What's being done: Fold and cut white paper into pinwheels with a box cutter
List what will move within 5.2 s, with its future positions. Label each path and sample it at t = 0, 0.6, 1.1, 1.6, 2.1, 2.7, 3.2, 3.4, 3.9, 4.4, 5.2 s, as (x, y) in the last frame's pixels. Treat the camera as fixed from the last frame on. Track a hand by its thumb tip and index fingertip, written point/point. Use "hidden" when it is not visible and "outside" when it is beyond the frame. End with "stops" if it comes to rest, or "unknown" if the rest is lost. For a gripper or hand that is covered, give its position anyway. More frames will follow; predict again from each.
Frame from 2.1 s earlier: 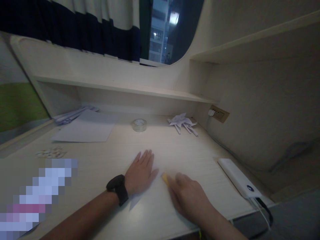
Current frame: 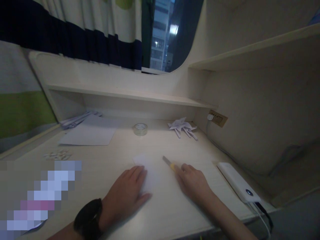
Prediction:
yellow box cutter: (174, 167) (173, 168) (195, 192) (197, 191) (196, 195) (172, 180) (166, 182) (166, 182) (166, 184) (166, 186) (164, 188)
folded white paper sheet: (149, 175) (145, 188) (151, 188) (151, 189) (149, 184) (147, 179) (147, 183) (148, 183) hidden hidden hidden
left hand: (149, 194)/(148, 174) (130, 188)/(138, 184) (138, 202)/(150, 183) (139, 203)/(150, 181) unknown
right hand: (179, 175)/(176, 169) (179, 174)/(174, 167) (188, 181)/(190, 191) (187, 180)/(193, 191) (188, 185)/(192, 196) (174, 182)/(170, 178) (171, 184)/(165, 179) (172, 185)/(165, 182) (172, 189)/(166, 186) (173, 189)/(166, 188) (173, 193)/(166, 192)

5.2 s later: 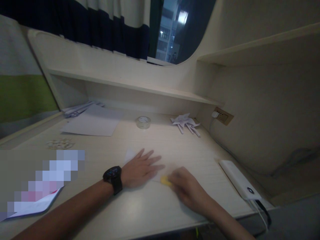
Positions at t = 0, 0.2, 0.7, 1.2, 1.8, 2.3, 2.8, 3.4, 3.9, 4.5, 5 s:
yellow box cutter: (167, 181) (168, 182) (166, 180) (165, 179) (163, 180) (161, 180) (159, 180) (158, 181) (157, 184) (176, 169) (188, 166)
folded white paper sheet: hidden hidden (149, 174) (148, 174) (147, 175) hidden hidden (146, 175) (146, 174) (142, 170) (133, 154)
right hand: (176, 186)/(169, 185) (177, 187)/(171, 188) (176, 184)/(169, 183) (175, 181)/(167, 179) (174, 182)/(165, 179) (170, 183)/(162, 179) (169, 181)/(160, 178) (168, 182)/(159, 180) (170, 185)/(159, 184) (184, 170)/(177, 166) (153, 170)/(156, 142)

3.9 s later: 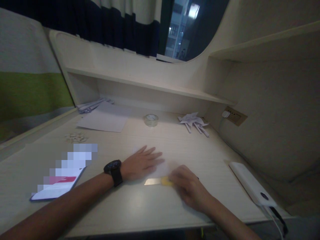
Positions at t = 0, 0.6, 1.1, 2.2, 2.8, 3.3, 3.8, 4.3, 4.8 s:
yellow box cutter: (167, 181) (184, 168) (198, 165) stops
folded white paper sheet: (154, 171) (150, 166) (142, 150) (146, 146) (151, 150) (149, 147) (163, 144) (156, 142) (156, 142)
white paper strip: hidden hidden hidden hidden hidden hidden (128, 133) (135, 138) (139, 146)
left hand: (156, 169)/(165, 161) (156, 158)/(153, 158) (145, 135)/(145, 140) (132, 128)/(129, 130) (143, 137)/(139, 133) (143, 139)/(134, 146) (133, 133)/(124, 140) (135, 133)/(133, 138) (143, 143)/(147, 143)
right hand: (178, 183)/(167, 182) (192, 170)/(184, 165) (161, 167)/(165, 140) (164, 143)/(164, 146) (162, 150)/(161, 150) (163, 148)/(163, 149) (169, 144)/(169, 145) (163, 139)/(163, 139) (156, 143)/(156, 128)

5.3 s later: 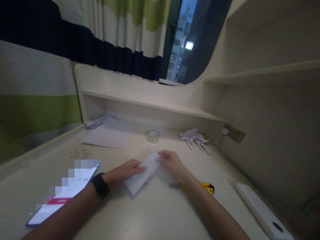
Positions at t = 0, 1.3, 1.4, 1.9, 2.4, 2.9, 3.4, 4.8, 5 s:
folded white paper sheet: (153, 150) (147, 165) (146, 162) (155, 159) (155, 161) (155, 163) (157, 165) (147, 183) (147, 183)
white paper strip: (143, 173) (130, 154) (130, 154) (131, 154) (133, 152) (134, 151) (134, 155) (156, 164) (155, 161)
left hand: (150, 167)/(150, 176) (134, 149)/(133, 154) (134, 150)/(133, 154) (137, 152)/(137, 153) unknown
right hand: (157, 158)/(156, 156) (149, 178)/(147, 165) (152, 171)/(148, 166) (162, 153)/(162, 159) (162, 153)/(161, 159) (162, 153)/(161, 159) (163, 155)/(161, 161) (168, 161)/(168, 161) (169, 160)/(168, 156)

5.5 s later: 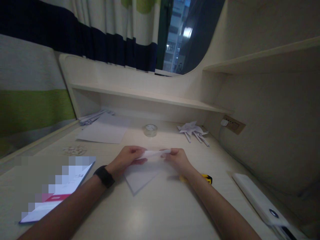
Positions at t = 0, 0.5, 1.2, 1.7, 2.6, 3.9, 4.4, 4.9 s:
white paper strip: (153, 155) (155, 147) (156, 158) (151, 166) (151, 168) (152, 160) stops
left hand: (147, 150)/(148, 152) (148, 149)/(145, 145) (155, 165)/(157, 153) (156, 160)/(157, 164) (151, 161)/(151, 166) (149, 157)/(151, 155) (150, 158)/(151, 158) (148, 164)/(150, 159)
right hand: (162, 156)/(161, 153) (164, 150)/(164, 151) (159, 154)/(159, 160) (163, 150)/(162, 148) (161, 161)/(158, 160) (163, 159)/(160, 155) (160, 158)/(158, 156) (159, 162)/(158, 159)

